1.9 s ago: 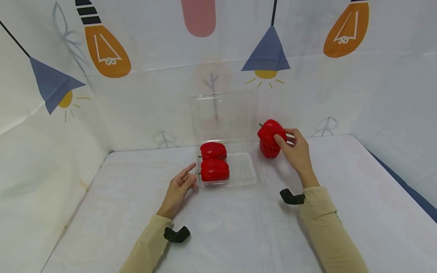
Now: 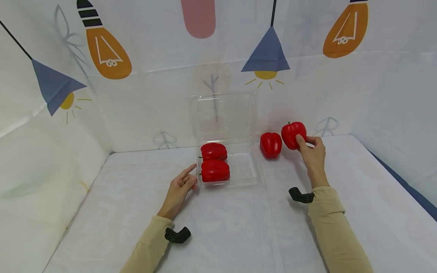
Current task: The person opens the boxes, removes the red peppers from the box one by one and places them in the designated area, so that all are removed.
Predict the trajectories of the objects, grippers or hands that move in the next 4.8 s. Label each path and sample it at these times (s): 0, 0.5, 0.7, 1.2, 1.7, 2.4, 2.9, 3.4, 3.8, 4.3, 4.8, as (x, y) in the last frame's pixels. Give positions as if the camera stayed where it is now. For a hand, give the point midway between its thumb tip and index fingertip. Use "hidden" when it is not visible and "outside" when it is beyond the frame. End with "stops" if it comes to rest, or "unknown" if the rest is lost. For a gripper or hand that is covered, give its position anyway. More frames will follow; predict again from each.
red bell pepper: (294, 136) (294, 139) (294, 140) (294, 144) stops
right hand: (306, 136) (306, 140) (306, 141) (305, 144) (305, 145) (306, 145) (304, 145) (307, 144) (312, 142) (313, 139) (305, 133)

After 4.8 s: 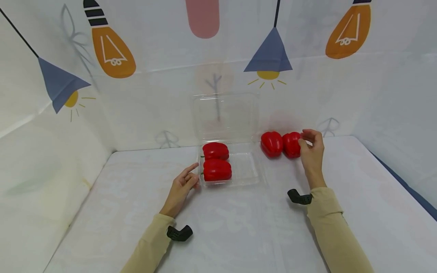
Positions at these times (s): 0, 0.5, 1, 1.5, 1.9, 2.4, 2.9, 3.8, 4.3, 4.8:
right hand: (307, 133) (292, 133) (266, 145) (256, 151) (248, 153) (238, 160) (229, 166) (215, 171) stops

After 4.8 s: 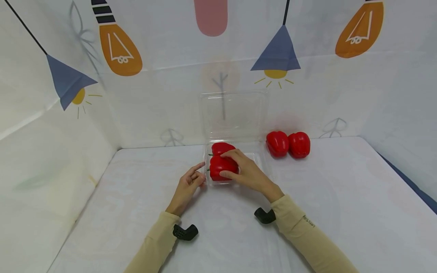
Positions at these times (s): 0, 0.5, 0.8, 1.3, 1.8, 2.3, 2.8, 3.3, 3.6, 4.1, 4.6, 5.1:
red bell pepper: (224, 168) (226, 166) (227, 165) (230, 162) (236, 157) (243, 153) (249, 152) (254, 152) (259, 151) (266, 150) (272, 152) (279, 154)
right hand: (221, 167) (223, 165) (224, 165) (229, 162) (237, 157) (244, 153) (252, 150) (257, 149) (261, 147) (269, 145) (275, 145) (282, 146)

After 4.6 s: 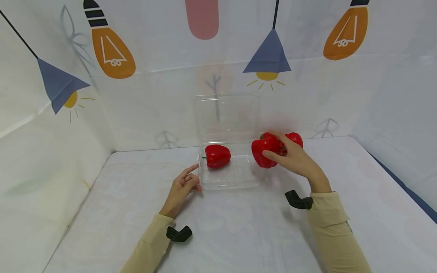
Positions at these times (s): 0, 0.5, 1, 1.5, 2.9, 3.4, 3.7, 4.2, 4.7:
red bell pepper: (266, 152) (272, 154) (277, 155) (279, 158) (280, 164) stops
right hand: (268, 145) (275, 146) (280, 148) (281, 151) (281, 158) stops

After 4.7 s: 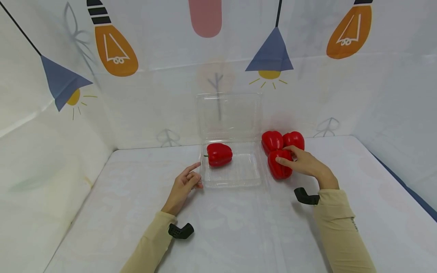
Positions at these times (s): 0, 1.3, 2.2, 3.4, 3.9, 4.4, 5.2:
right hand: (283, 157) (281, 142) (264, 148) (242, 161) (232, 162) (222, 160) (213, 159)

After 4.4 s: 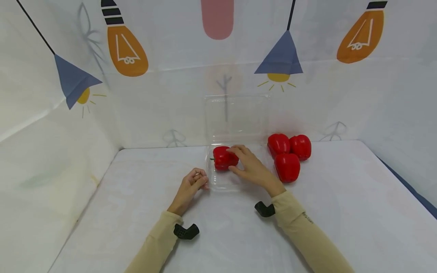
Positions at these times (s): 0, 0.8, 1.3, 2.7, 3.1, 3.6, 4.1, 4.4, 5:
red bell pepper: (225, 158) (225, 159) (226, 159) (240, 160) (244, 159) (252, 156) (262, 153) (266, 152) (277, 149)
right hand: (229, 161) (219, 161) (222, 160) (239, 158) (245, 156) (254, 152) (267, 147) (272, 146) (285, 142)

